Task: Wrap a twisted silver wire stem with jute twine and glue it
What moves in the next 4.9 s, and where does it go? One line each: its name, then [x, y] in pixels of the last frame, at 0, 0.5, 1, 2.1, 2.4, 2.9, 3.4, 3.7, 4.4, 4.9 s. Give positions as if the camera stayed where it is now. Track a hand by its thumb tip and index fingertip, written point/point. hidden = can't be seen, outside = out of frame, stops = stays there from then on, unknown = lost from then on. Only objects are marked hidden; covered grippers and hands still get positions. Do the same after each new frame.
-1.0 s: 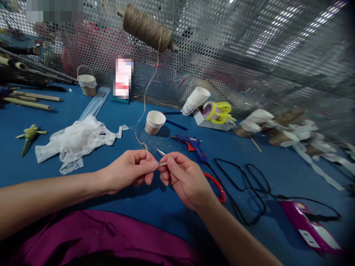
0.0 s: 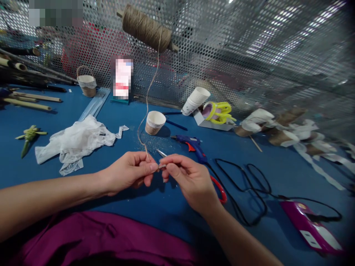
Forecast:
right hand: [166, 162]/[161, 162] [163, 163]/[165, 174] [163, 165]/[167, 180] [165, 160]/[163, 168] [166, 161]/[163, 168] [164, 164]/[163, 172] [164, 167]/[165, 176] [175, 159]/[161, 163] [161, 164]/[165, 176] [167, 155]/[164, 173]

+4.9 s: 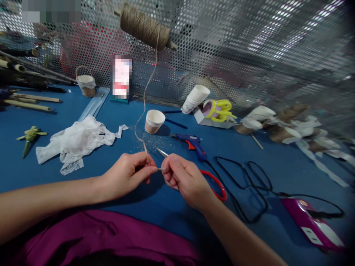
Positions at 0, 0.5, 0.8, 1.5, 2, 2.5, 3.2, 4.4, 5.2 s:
twisted silver wire stem: [159, 169] [159, 168] [154, 161] [150, 148] [150, 149] [150, 148] [150, 149] [149, 153] [148, 152]
jute twine strand: [145, 109] [145, 109] [146, 106] [142, 101] stops
blue hot glue gun: [192, 142] [192, 142] [192, 142] [213, 139] [211, 159] [207, 162] stops
left hand: [157, 167]/[153, 173] [159, 166]/[154, 173] [155, 159]/[149, 165] [149, 147]/[145, 154] [150, 147]/[146, 154] [149, 145]/[146, 152] [149, 145]/[146, 152] [152, 149]/[145, 158] [149, 152]/[146, 157]
right hand: [166, 153]/[164, 172] [164, 157]/[161, 169] [196, 136]/[193, 135] [199, 149]/[199, 153] [190, 166]/[187, 173] [187, 169]/[186, 176] [188, 169]/[187, 175] [187, 169]/[188, 177] [185, 168]/[185, 181]

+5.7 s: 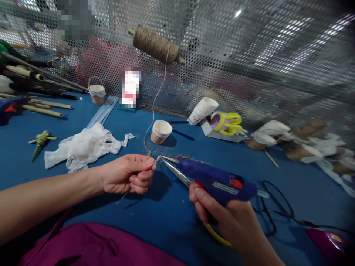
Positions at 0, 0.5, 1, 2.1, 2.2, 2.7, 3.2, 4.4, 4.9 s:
jute twine strand: [153, 114] [153, 114] [153, 114] [153, 114] [153, 114] [153, 114] [152, 114] [145, 113] [148, 113]
right hand: [194, 184]/[193, 196] [193, 185]/[192, 194] [192, 186]/[191, 199] [192, 187]/[191, 201] [192, 188]/[190, 200] [193, 187]/[192, 197] [191, 188]/[190, 203] [193, 187]/[193, 199] [195, 186]/[196, 197]

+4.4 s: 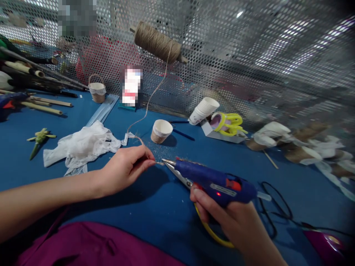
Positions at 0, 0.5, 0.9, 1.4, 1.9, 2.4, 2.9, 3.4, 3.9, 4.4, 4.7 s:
blue hot glue gun: [217, 184] [221, 184] [218, 183] [222, 181] [218, 182] [221, 182] [216, 186] [213, 191] [217, 188] [216, 187] [216, 183]
right hand: [193, 187]/[193, 199] [196, 187]/[196, 198] [195, 187]/[196, 198] [198, 187]/[197, 198] [196, 187]/[195, 199] [197, 185]/[197, 198] [192, 190]/[194, 205] [192, 195]/[189, 196] [193, 194]/[187, 190] [193, 193]/[190, 198] [193, 186]/[192, 203]

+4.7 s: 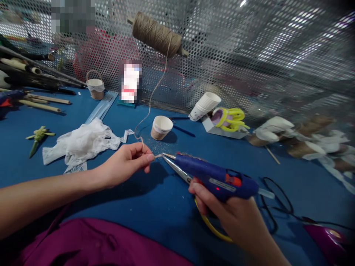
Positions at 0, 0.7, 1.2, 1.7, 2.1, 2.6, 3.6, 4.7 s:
twisted silver wire stem: [155, 157] [152, 161] [152, 161] [153, 161] [153, 162] [153, 161] [154, 154] [162, 172]
jute twine strand: [150, 108] [151, 109] [152, 108] [152, 108] [152, 108] [152, 108] [149, 100] [151, 108]
blue hot glue gun: [217, 179] [218, 181] [218, 181] [219, 180] [219, 183] [220, 182] [214, 147] [208, 154]
left hand: [156, 155]/[151, 161] [155, 159]/[151, 165] [153, 158]/[151, 165] [154, 159]/[152, 165] [154, 160]/[151, 166] [154, 159]/[151, 166] [155, 152]/[149, 159] [151, 175]/[161, 177]
right hand: [193, 182]/[193, 199] [193, 184]/[191, 198] [193, 184]/[192, 198] [195, 183]/[193, 196] [193, 186]/[197, 207] [194, 184]/[188, 192] [203, 148]/[207, 156] [187, 161]/[186, 171]

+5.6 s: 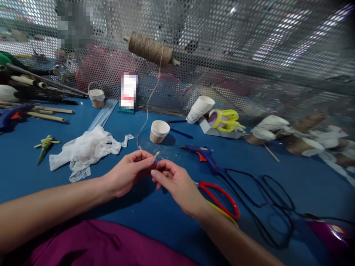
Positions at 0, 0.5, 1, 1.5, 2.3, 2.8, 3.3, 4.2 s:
twisted silver wire stem: [154, 160] [160, 168] [159, 172] [160, 172] [160, 173] [159, 173] stops
left hand: [157, 158]/[152, 162] [159, 166]/[151, 171] [161, 164]/[155, 166] [157, 159]/[151, 163] [157, 159]/[151, 162] [156, 159]/[150, 163] [159, 162]/[153, 166] [159, 161]/[152, 168]
right hand: [152, 171]/[151, 170] [157, 169]/[160, 173] [155, 174]/[159, 176] [155, 172]/[157, 179] [156, 173]/[154, 178] [156, 174]/[153, 179] [155, 176]/[151, 183] [156, 174]/[157, 180]

